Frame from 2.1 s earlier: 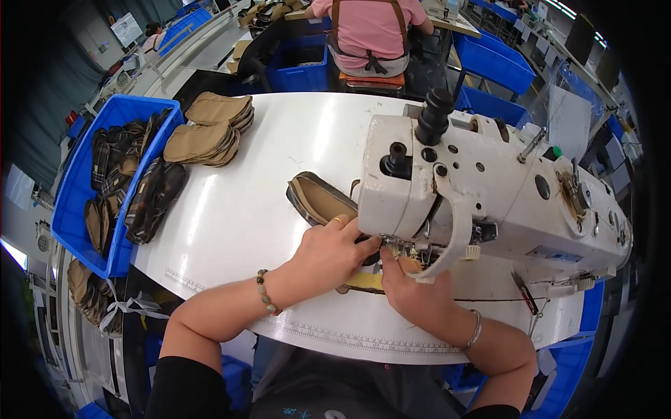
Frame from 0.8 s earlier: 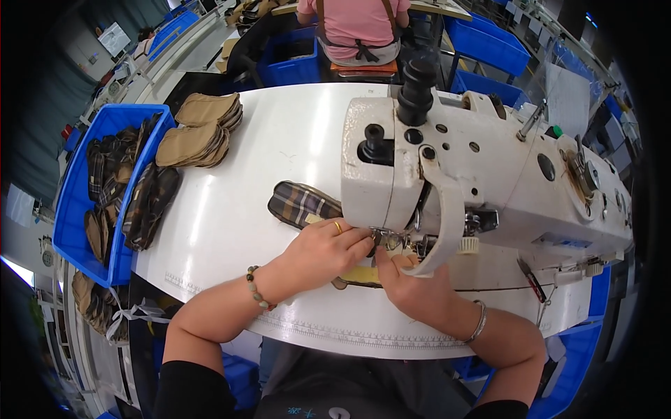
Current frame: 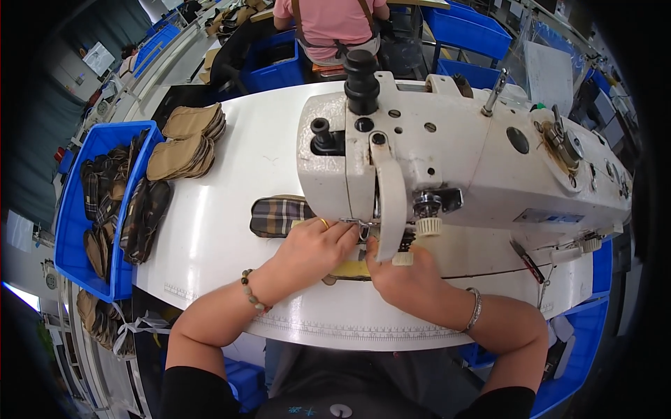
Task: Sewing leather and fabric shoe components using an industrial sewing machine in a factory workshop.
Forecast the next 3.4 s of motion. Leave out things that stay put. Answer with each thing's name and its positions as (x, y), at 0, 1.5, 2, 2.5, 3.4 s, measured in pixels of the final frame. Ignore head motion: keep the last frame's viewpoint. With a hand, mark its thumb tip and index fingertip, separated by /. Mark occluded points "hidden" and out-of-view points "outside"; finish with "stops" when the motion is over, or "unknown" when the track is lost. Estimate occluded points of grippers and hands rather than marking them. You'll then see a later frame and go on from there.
plaid fabric shoe upper: (294, 218) (511, 282) (555, 357) stops
left hand: (339, 250)/(351, 229) (353, 317)/(353, 315) (260, 379)/(265, 353) unknown
right hand: (383, 268)/(372, 246) (536, 362)/(548, 344) (470, 313)/(472, 306) (442, 270)/(447, 275) (477, 270)/(475, 286)

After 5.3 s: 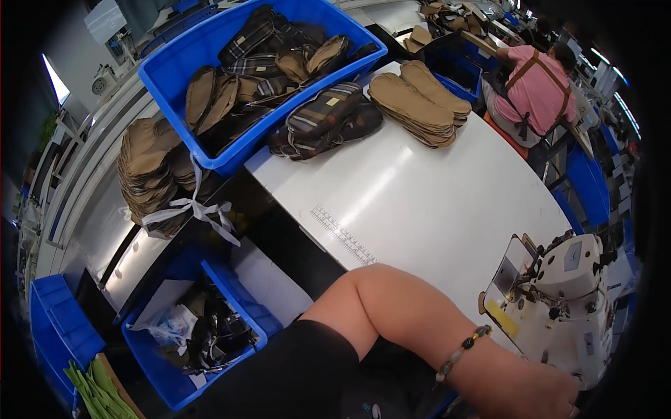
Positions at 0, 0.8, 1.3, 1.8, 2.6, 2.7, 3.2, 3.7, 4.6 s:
tan insole piece: (409, 103) (403, 100) (459, 262) (455, 290) (456, 281) (457, 281) (465, 303) (477, 305) (477, 305)
stack of tan insole pieces: (412, 111) (412, 111) (412, 111) (412, 111) (412, 111) (412, 111) (412, 111) (409, 105) (435, 213)
left hand: outside (416, 122)/(407, 117) (438, 305)/(456, 272) (424, 338)/(456, 293) (408, 313)/(430, 238) (410, 312)/(432, 244) (428, 302)/(420, 297) (443, 137)/(433, 115) (432, 281)/(436, 259)

